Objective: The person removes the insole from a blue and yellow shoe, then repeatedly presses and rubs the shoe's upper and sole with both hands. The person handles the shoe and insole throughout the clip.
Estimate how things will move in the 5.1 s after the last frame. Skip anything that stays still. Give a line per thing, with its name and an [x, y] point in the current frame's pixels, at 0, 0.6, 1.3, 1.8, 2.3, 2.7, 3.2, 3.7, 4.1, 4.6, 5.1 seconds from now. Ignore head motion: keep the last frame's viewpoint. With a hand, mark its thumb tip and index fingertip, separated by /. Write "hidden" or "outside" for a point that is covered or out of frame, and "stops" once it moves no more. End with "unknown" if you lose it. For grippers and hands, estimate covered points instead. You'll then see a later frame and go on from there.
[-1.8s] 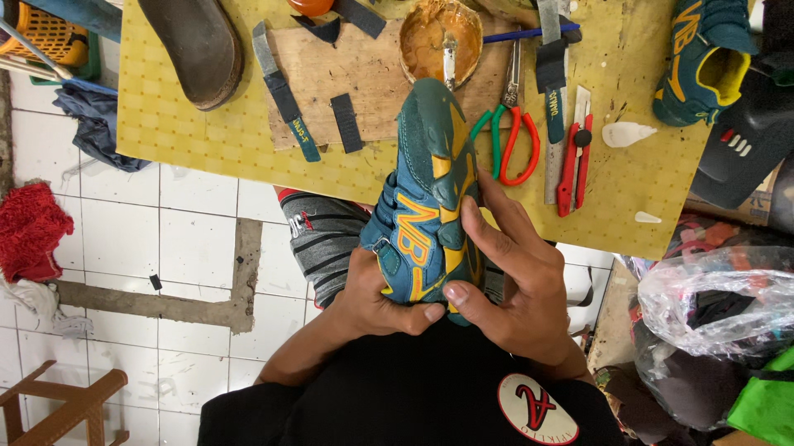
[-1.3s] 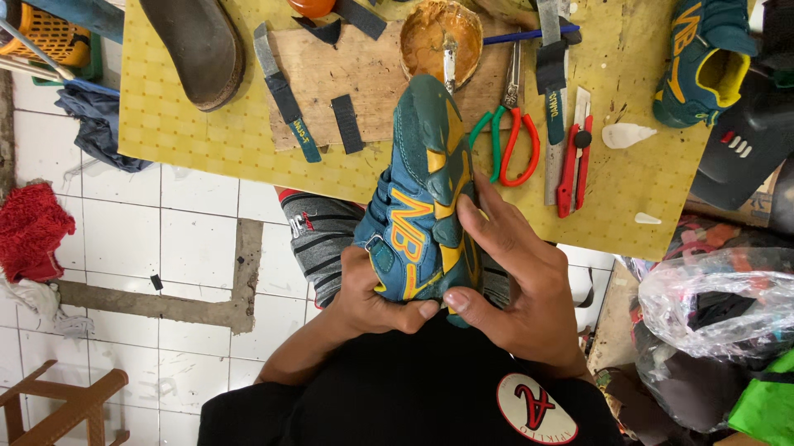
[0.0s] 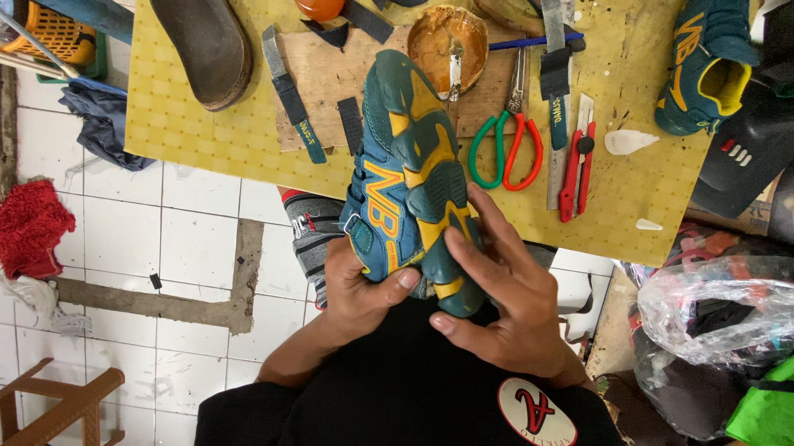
teal and yellow sneaker: [412, 186] [410, 184] [409, 189] [417, 191] [412, 193] [409, 198] [410, 197] [421, 203] [433, 210] [448, 319] [442, 290]
left hand: [414, 275]/[407, 270] [413, 280]/[420, 264] [412, 285]/[432, 271] [433, 311]/[444, 267] [430, 307]/[426, 248] [440, 310]/[432, 272] [436, 307]/[430, 271] [448, 301]/[428, 276] [447, 309]/[435, 273] [409, 336]/[446, 234] [405, 297]/[425, 210]
right hand: [433, 318]/[452, 241] [430, 319]/[449, 243] [435, 321]/[456, 242] [469, 321]/[461, 231] [450, 297]/[479, 268] [453, 299]/[470, 288] [476, 304]/[478, 292] [482, 314]/[489, 295] [498, 288]/[509, 263] [491, 277]/[473, 254] [515, 314]/[479, 262]

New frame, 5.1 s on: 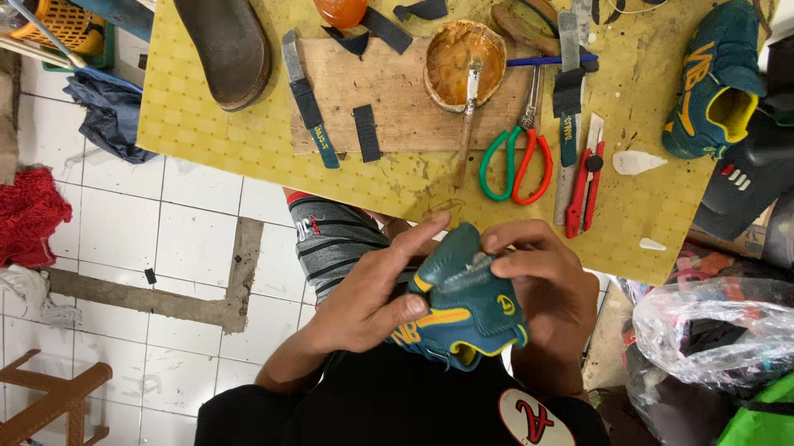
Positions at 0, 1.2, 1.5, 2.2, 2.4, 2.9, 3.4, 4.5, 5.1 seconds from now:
teal and yellow sneaker: [462, 301] [483, 307] [488, 309] [502, 313] [504, 315] [510, 322] [510, 325] [488, 276] [486, 291]
left hand: [426, 307]/[444, 221] [438, 319]/[466, 237] [439, 319]/[467, 241] [444, 323]/[483, 251] [447, 325]/[483, 254] [445, 341]/[483, 273] [442, 345]/[484, 283] [441, 292]/[443, 237] [440, 335]/[452, 267]
right hand: [537, 328]/[498, 275] [559, 336]/[495, 263] [565, 339]/[496, 264] [547, 316]/[541, 290] [552, 325]/[538, 291] [579, 350]/[534, 297] [580, 359]/[528, 303] [484, 325]/[574, 256] [464, 385]/[506, 308]

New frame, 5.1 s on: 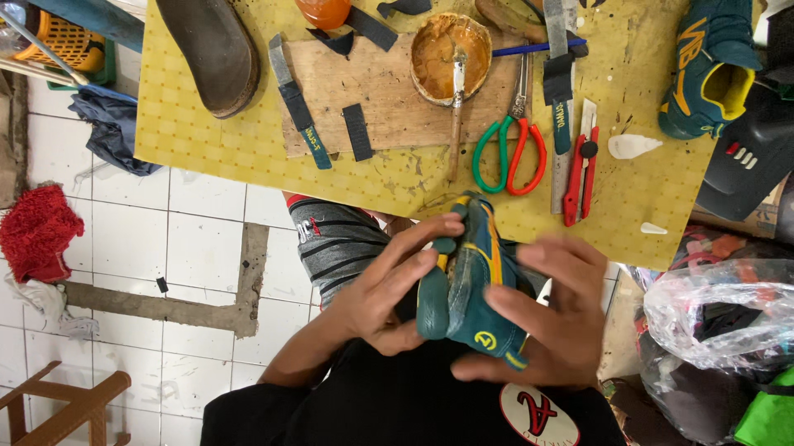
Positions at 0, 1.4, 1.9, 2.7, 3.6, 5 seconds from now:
teal and yellow sneaker: [473, 285] [447, 304] [449, 305] [462, 312] [448, 273] [476, 175]
left hand: [428, 331]/[434, 261] [367, 353]/[442, 285] [369, 357]/[448, 289] [426, 341]/[478, 289] [421, 410]/[457, 366] [435, 255]/[409, 174]
right hand: [457, 379]/[493, 301] [456, 380]/[451, 278] [462, 375]/[455, 275] [478, 389]/[467, 285] [492, 377]/[491, 307] [459, 288]/[494, 281]

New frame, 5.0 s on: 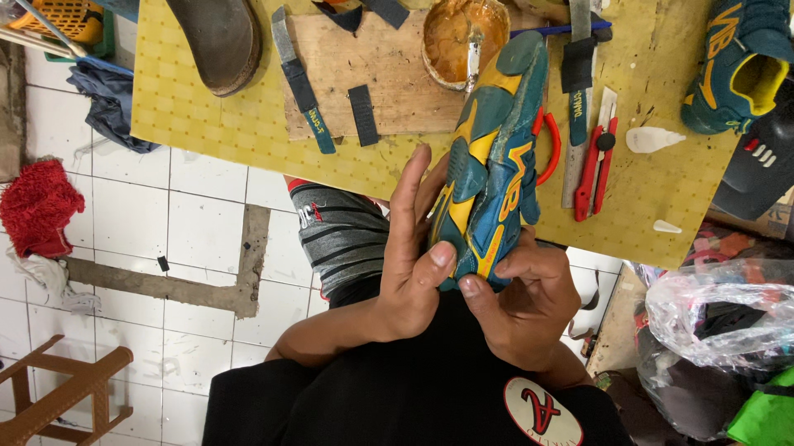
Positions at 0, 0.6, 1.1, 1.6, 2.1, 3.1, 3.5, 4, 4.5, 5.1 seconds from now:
teal and yellow sneaker: [491, 167] [503, 170] [509, 170] [508, 171] [494, 175] [465, 178] [446, 178] [377, 135] [401, 146] [420, 193]
yellow insole: hidden hidden hidden hidden hidden hidden hidden [523, 220] [568, 120] [568, 120]
left hand: [445, 252]/[420, 164] [453, 274]/[432, 189] [443, 286]/[470, 217] [458, 296]/[464, 233] [472, 311]/[458, 239] [411, 256]/[410, 177] [393, 258]/[385, 193] [303, 173]/[341, 150] [312, 188]/[360, 148] [356, 289]/[362, 220]
right hand: [467, 285]/[505, 280] [499, 301]/[512, 293] [487, 294]/[520, 282] [482, 304]/[518, 290] [493, 285]/[515, 275] [473, 233]/[489, 213] [456, 251]/[446, 237] [540, 255]/[559, 286] [498, 264]/[498, 248] [410, 245]/[409, 227]

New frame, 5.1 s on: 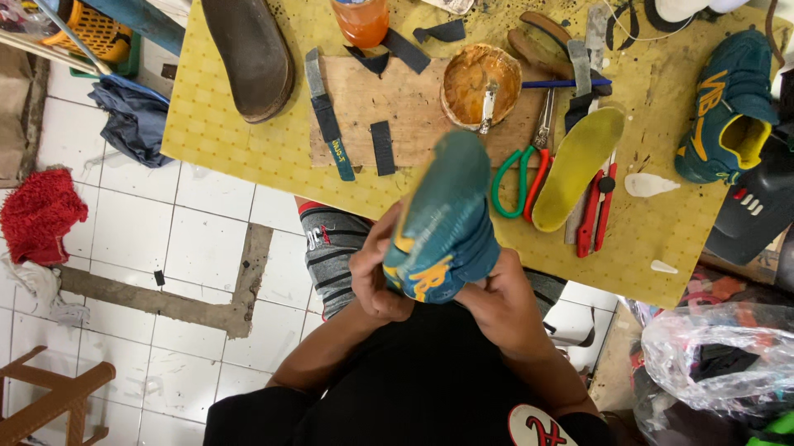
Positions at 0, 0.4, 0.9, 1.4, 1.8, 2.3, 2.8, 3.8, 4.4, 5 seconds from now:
teal and yellow sneaker: [443, 223] [463, 215] [497, 244] [477, 234] [480, 237] [488, 239] [471, 262] [424, 220] [417, 247] [413, 236]
left hand: [379, 311]/[388, 245] [403, 294]/[418, 228] [412, 288]/[440, 223] [410, 260]/[443, 216] [426, 282]/[444, 225] [431, 270]/[452, 222] [449, 334]/[442, 221] [420, 266]/[401, 248] [470, 308]/[455, 291] [467, 284]/[453, 268]
right hand: [430, 271]/[431, 254] [452, 256]/[452, 250] [534, 304]/[615, 174] [447, 269]/[574, 208] [442, 278]/[551, 206] [460, 271]/[549, 226] [494, 293]/[525, 250] [479, 313]/[497, 253] [473, 326]/[463, 253] [482, 320]/[457, 250]

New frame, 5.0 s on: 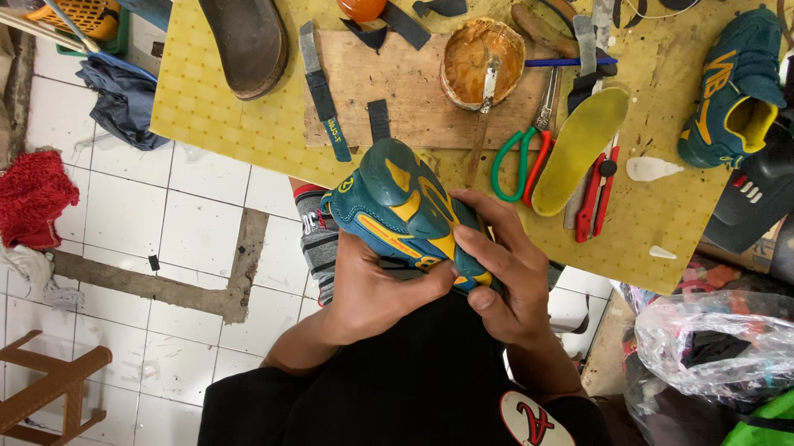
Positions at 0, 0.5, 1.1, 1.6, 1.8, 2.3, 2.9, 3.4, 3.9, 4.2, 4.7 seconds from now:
teal and yellow sneaker: [409, 217] [414, 213] [414, 215] [409, 217] [407, 217] [407, 216] [410, 210] [411, 222] [402, 234] [405, 239] [403, 242]
left hand: [464, 266]/[450, 249] [459, 266]/[460, 249] [451, 274]/[458, 257] [449, 278]/[459, 255] [445, 278]/[454, 255] [444, 270]/[455, 244] [439, 261]/[441, 234] [421, 272]/[416, 233] [421, 287]/[418, 253] [426, 288]/[426, 259] [425, 291]/[426, 266]
right hand: [478, 302]/[454, 231] [480, 292]/[459, 227] [507, 284]/[462, 225] [502, 282]/[456, 229] [501, 281]/[455, 229] [496, 282]/[452, 228] [496, 258]/[468, 248] [471, 283]/[495, 239] [477, 299]/[491, 257] [485, 296]/[495, 266] [467, 301]/[477, 277]

